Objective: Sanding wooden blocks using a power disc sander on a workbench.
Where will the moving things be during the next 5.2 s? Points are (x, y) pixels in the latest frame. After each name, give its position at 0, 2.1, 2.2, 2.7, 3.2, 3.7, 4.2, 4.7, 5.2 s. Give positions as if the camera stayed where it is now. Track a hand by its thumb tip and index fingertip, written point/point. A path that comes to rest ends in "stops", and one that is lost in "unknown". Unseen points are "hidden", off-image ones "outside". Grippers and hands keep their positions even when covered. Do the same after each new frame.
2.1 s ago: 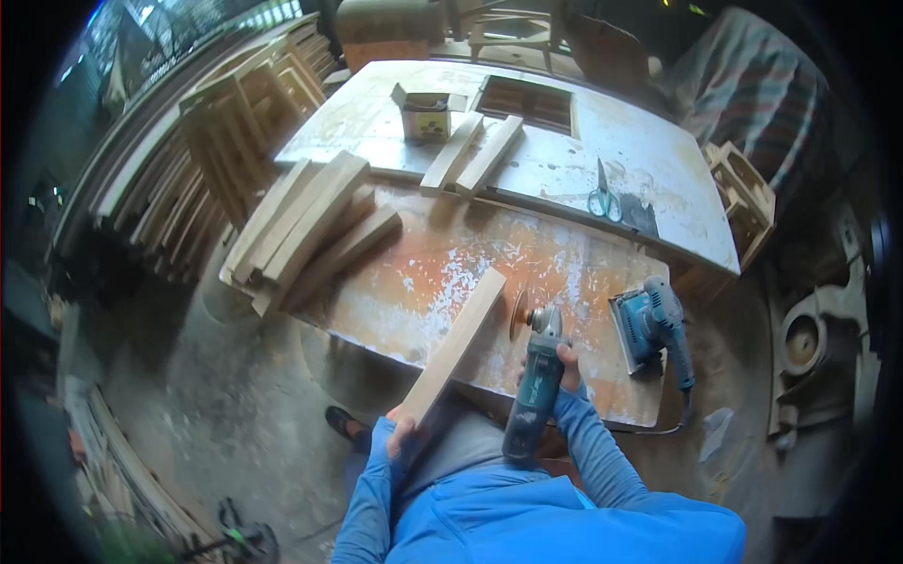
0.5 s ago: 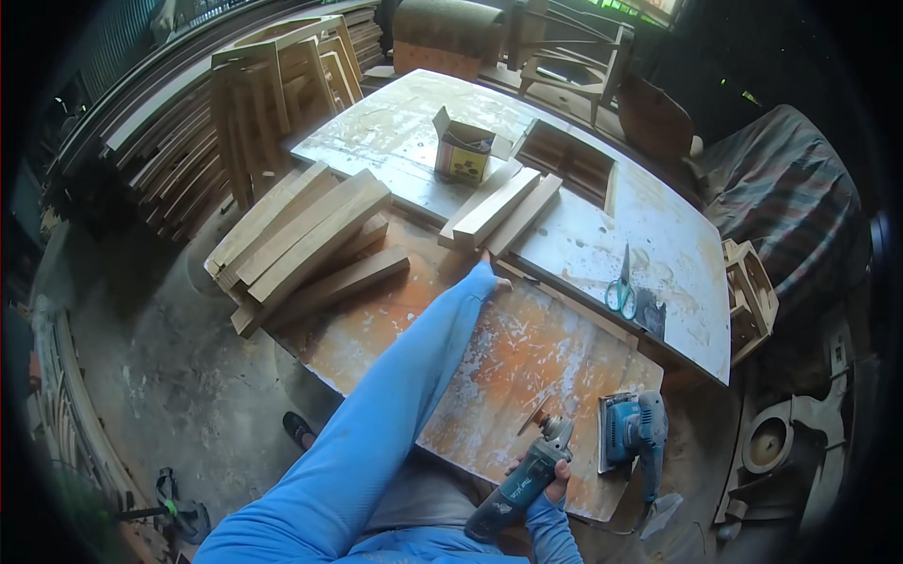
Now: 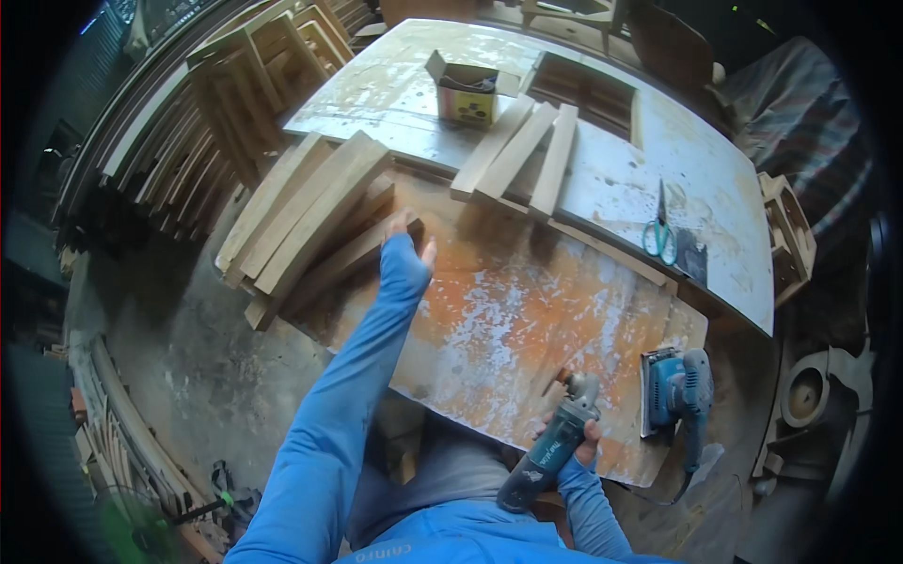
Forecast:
teal angle grinder with orange sanding disc: (552, 444) (540, 457) (538, 457) (556, 456) (524, 458) (532, 451) (517, 443) (502, 453) (588, 391)
long pale wooden block: (343, 262) (385, 426) (399, 422) (445, 410) (430, 420) (451, 442) (461, 431) (466, 425) (459, 430)
left hand: (430, 242)/(409, 212) (375, 439)/(360, 418) (379, 436)/(367, 416) (409, 396)/(390, 371) (419, 422)/(403, 401) (439, 448)/(425, 428) (438, 446)/(425, 428) (437, 450)/(426, 430) (429, 449)/(419, 431)
right hand: (596, 422)/(558, 410) (580, 435)/(542, 421) (581, 436)/(545, 420) (605, 434)/(567, 418) (553, 434)/(525, 419) (514, 464)/(538, 410) (490, 465)/(509, 409) (482, 478)/(499, 420) (559, 376)/(575, 349)

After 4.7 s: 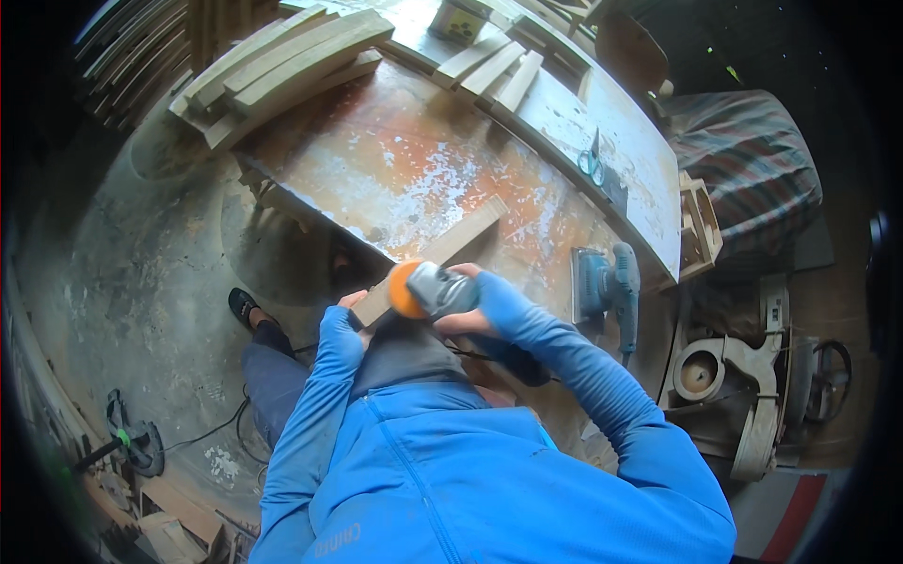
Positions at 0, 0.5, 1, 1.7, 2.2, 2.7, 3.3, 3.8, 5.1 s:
teal angle grinder with orange sanding disc: (460, 302) (535, 257) (454, 289) (460, 293) (442, 298) (459, 291) (437, 304) (444, 296) (454, 294)
right hand: (442, 325)/(453, 272) (513, 234)/(522, 220) (436, 308)/(448, 256) (438, 311)/(447, 260) (425, 324)/(429, 271) (441, 307)/(448, 259) (420, 331)/(422, 276) (425, 316)/(431, 262) (438, 314)/(449, 262)

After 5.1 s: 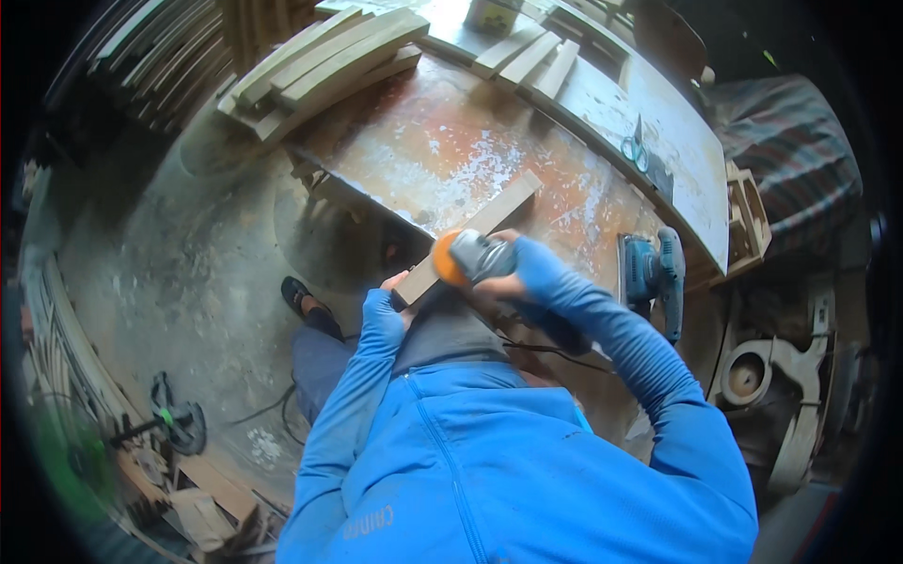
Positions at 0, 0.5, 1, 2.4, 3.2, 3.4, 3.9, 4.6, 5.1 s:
teal angle grinder with orange sanding disc: (499, 274) (568, 300) (571, 302) (470, 286) (486, 279) (521, 273) (470, 280) (508, 271) (497, 271)
long pale wooden block: (467, 240) (485, 204) (487, 203) (469, 242) stops
left hand: (417, 298)/(405, 274) (448, 305)/(455, 286) (445, 167)/(454, 150) (421, 300)/(404, 272) stops
right hand: (483, 292)/(495, 243) (616, 265)/(577, 260) (619, 273)/(582, 258) (455, 313)/(459, 254) (470, 306)/(474, 252) (501, 280)/(517, 235) (455, 302)/(459, 248) (488, 286)/(505, 236) (477, 292)/(487, 240)

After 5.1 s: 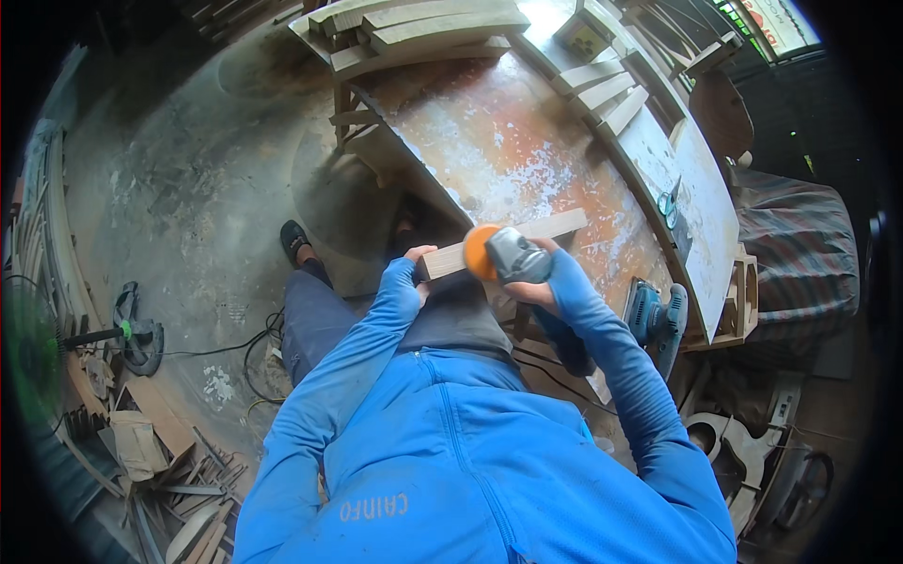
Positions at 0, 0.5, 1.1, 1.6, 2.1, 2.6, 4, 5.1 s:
teal angle grinder with orange sanding disc: (531, 276) (510, 290) (554, 285) (524, 292) (606, 284) (496, 282) (580, 273) (611, 276)
left hand: (433, 279)/(432, 251) (436, 282)/(433, 252) (432, 283)/(430, 254) (428, 285)/(427, 256) (428, 287)/(430, 256) (438, 288)/(433, 255) (423, 289)/(423, 259) (417, 289)/(421, 259)
right hand: (509, 291)/(526, 244) (491, 310)/(507, 257) (533, 289)/(552, 251) (507, 308)/(524, 261) (598, 252)/(600, 247) (481, 305)/(489, 250) (562, 263)/(575, 241) (604, 241)/(609, 235)

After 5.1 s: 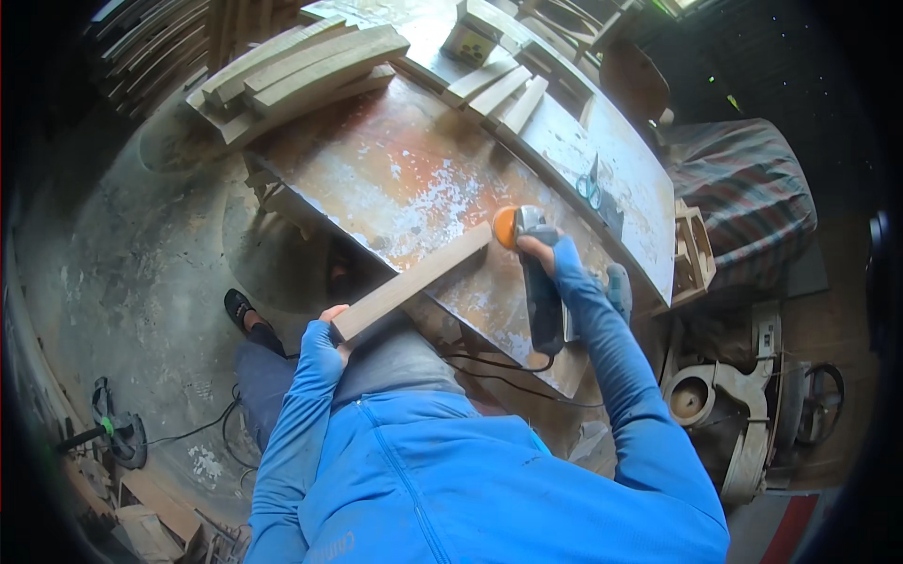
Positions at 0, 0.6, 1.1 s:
teal angle grinder with orange sanding disc: (538, 274) (536, 270) (504, 292)
right hand: (520, 242)/(526, 234) (511, 244)/(516, 236) (482, 288)/(495, 253)

